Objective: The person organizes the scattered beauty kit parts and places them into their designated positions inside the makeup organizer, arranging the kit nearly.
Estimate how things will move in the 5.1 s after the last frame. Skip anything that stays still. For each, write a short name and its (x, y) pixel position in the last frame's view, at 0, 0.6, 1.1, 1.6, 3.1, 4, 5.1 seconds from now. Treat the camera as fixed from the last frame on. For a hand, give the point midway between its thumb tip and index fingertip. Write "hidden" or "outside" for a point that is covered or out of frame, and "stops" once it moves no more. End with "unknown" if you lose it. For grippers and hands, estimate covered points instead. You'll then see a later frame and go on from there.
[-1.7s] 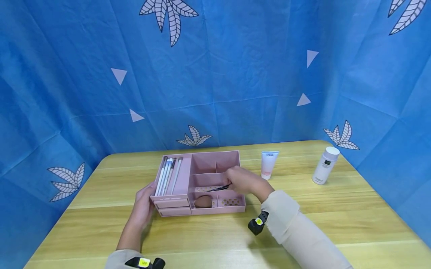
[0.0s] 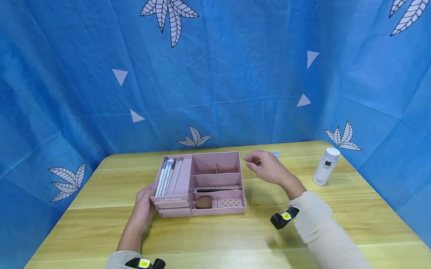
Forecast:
white and pink cosmetic tube: (273, 158) (273, 158) (268, 166) (268, 166) (223, 152) (200, 165) (199, 168)
right hand: (247, 162) (279, 148) (274, 156) (272, 159) (227, 143) (204, 159) (211, 158)

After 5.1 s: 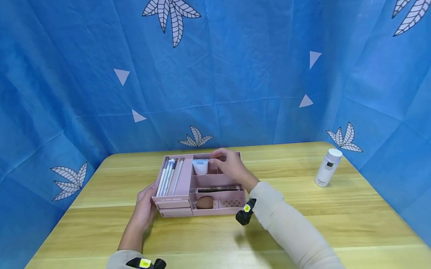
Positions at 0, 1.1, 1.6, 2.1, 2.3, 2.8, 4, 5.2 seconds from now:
white cylindrical bottle: (328, 167) (328, 167) (328, 167) (328, 167) (328, 167) (327, 167) (321, 167) (259, 151)
right hand: (212, 158) (290, 135) (322, 134) (336, 141) (334, 146) (332, 151) (324, 154) (261, 138)

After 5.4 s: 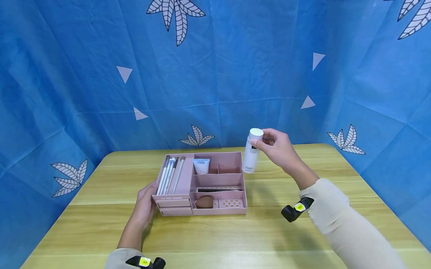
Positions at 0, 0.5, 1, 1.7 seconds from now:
white cylindrical bottle: (252, 150) (233, 150) (228, 155) (224, 163)
right hand: (254, 138) (234, 138) (228, 145) (224, 156)

